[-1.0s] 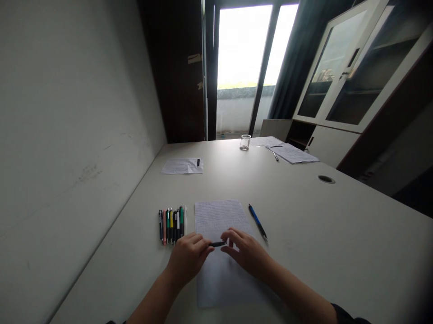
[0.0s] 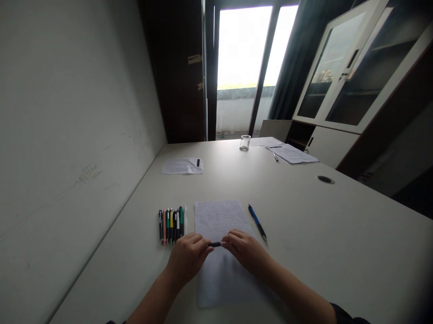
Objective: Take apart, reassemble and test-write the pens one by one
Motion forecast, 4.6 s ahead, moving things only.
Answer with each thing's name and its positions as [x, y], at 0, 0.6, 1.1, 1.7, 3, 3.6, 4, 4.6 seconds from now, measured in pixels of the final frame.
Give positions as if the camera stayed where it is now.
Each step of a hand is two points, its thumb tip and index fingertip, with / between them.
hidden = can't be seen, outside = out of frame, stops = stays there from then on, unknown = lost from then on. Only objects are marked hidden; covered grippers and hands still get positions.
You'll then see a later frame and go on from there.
white pen barrel with black clicker: [212, 244] [210, 241] [205, 242] [195, 229] [194, 229] [200, 237] stops
silver pen tip cone: hidden [223, 241] [222, 240] [222, 239] [208, 240] [208, 243] stops
left hand: [211, 248]/[213, 245] [209, 245]/[214, 239] [201, 247]/[218, 240] [191, 235]/[202, 227] [190, 235]/[199, 226] [197, 243]/[205, 238] [197, 241]/[209, 234] [197, 240]/[210, 233]
right hand: [222, 244]/[223, 246] [224, 241]/[223, 242] [223, 240]/[222, 241] [225, 240]/[222, 241] [211, 244]/[206, 239] [209, 237]/[208, 238] [211, 235]/[210, 237] [213, 233]/[212, 237]

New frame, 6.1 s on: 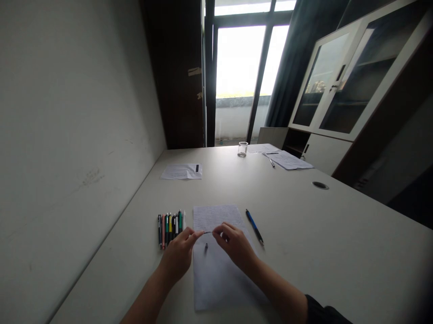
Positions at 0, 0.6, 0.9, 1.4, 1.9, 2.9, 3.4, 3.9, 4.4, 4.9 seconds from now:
white pen barrel with black clicker: [194, 236] [192, 234] [191, 234] [192, 236] [192, 236] [200, 241] [203, 246] [197, 237] [191, 231] [191, 231]
small pen spring: [210, 232] [211, 236] [211, 239] [212, 244] [213, 244] hidden hidden [212, 245] stops
thin dark ink refill: hidden hidden hidden hidden hidden [209, 240] [210, 245] [212, 237] [220, 223] [221, 222]
left hand: [190, 241]/[204, 232] [188, 240]/[202, 229] [188, 240]/[201, 230] [189, 241]/[203, 230] [190, 241]/[203, 231] [196, 245]/[206, 235] [202, 248]/[209, 246] [192, 241]/[202, 237] [189, 235]/[196, 230] [189, 234]/[196, 230]
right hand: [216, 233]/[216, 237] [217, 238]/[216, 241] [219, 242]/[218, 245] [221, 247]/[219, 251] [220, 246]/[219, 250] [214, 241]/[213, 237] [214, 245]/[212, 246] [225, 237]/[223, 240] [224, 233]/[223, 236] [223, 231]/[223, 234]

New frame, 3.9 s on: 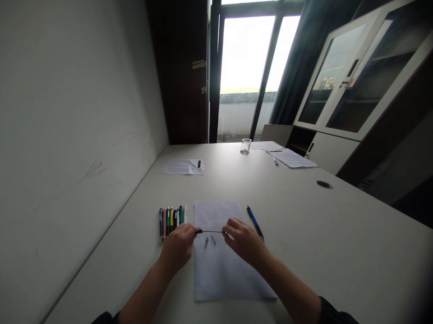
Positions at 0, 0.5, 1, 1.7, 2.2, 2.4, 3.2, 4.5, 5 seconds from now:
white pen barrel with black clicker: [198, 231] [192, 225] [192, 225] [192, 225] [192, 226] [192, 227] [193, 230] [205, 234] [207, 237]
thin dark ink refill: [213, 231] [220, 218] [221, 217] [222, 216] [224, 218] [223, 224] [220, 237] [215, 236] [215, 236]
left hand: [193, 234]/[203, 231] [190, 228]/[197, 224] [190, 228]/[197, 224] [190, 228]/[196, 223] [193, 229]/[198, 224] [194, 230]/[198, 224] [196, 231]/[199, 230] [201, 236]/[204, 230] [205, 240]/[208, 233]
right hand: [226, 232]/[223, 235] [225, 228]/[224, 230] [224, 226]/[224, 229] [225, 225]/[225, 228] [226, 229]/[227, 233] [227, 234]/[226, 239] [228, 246]/[229, 251] [220, 237]/[216, 233] [220, 239]/[215, 236]

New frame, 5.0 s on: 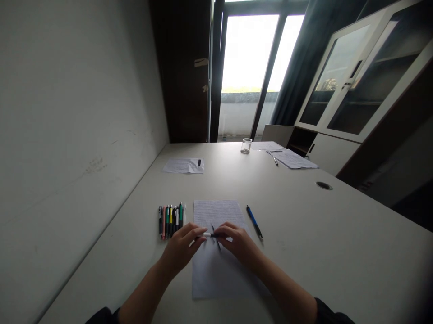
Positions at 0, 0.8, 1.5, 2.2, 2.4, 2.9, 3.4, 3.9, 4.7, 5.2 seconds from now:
white pen barrel with black clicker: [206, 236] [207, 236] [207, 234] [209, 236] [211, 237] [226, 226] [226, 225] [217, 225] [203, 228] [199, 225]
left hand: [204, 239]/[208, 231] [201, 236]/[199, 216] [202, 235]/[200, 220] [203, 236]/[204, 222] [205, 239]/[208, 229] [199, 231]/[204, 227] [200, 231]/[205, 229] [201, 234]/[202, 221] [200, 232]/[204, 228] [197, 228]/[201, 224]
right hand: [219, 237]/[214, 235] [217, 245]/[211, 240] [215, 243]/[212, 239] [218, 246]/[213, 241] [217, 246]/[213, 243] [225, 239]/[226, 239] [225, 237]/[223, 236] [223, 237]/[221, 233] [225, 239]/[222, 230] [227, 231]/[227, 231]

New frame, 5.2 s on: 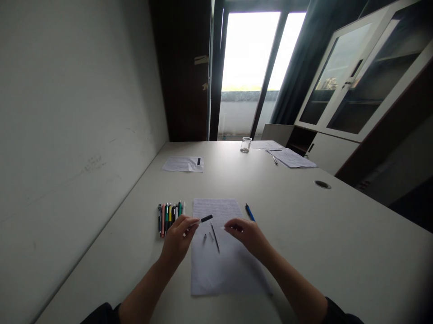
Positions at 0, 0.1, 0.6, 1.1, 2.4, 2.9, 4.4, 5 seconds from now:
small white pen insert: [225, 227] [224, 223] [229, 218] [231, 219] [221, 237] stops
black pen grip sleeve: [207, 218] [207, 217] [206, 217] [206, 217] [206, 218] [207, 219] [232, 218] [231, 231]
right hand: [226, 228]/[226, 229] [228, 225]/[228, 224] [232, 218]/[233, 218] [234, 218]/[233, 218] [226, 235]/[221, 237] [225, 231]/[219, 227] [236, 221]/[232, 217] [233, 230]/[230, 227]

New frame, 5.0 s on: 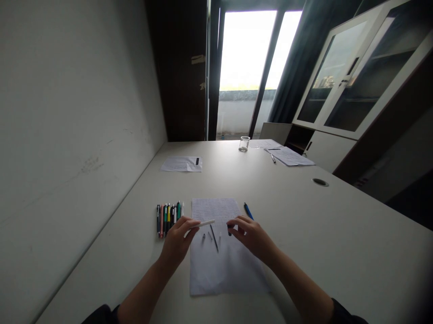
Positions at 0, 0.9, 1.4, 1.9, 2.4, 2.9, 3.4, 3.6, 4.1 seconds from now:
white pen barrel with black clicker: [202, 224] [203, 224] [203, 224] [212, 234] [216, 228] [217, 224] [219, 224] [218, 224] [222, 221]
left hand: [197, 228]/[202, 224] [198, 228]/[202, 224] [198, 229]/[202, 225] [205, 237]/[209, 233] [201, 233]/[204, 228] [199, 229]/[201, 226] stops
right hand: [231, 229]/[228, 227] [231, 234]/[226, 230] [230, 231]/[226, 226] [224, 239]/[219, 231] [231, 229]/[228, 229] [236, 224]/[232, 223] [237, 223]/[233, 222] [236, 224]/[232, 222] [239, 221]/[236, 218]

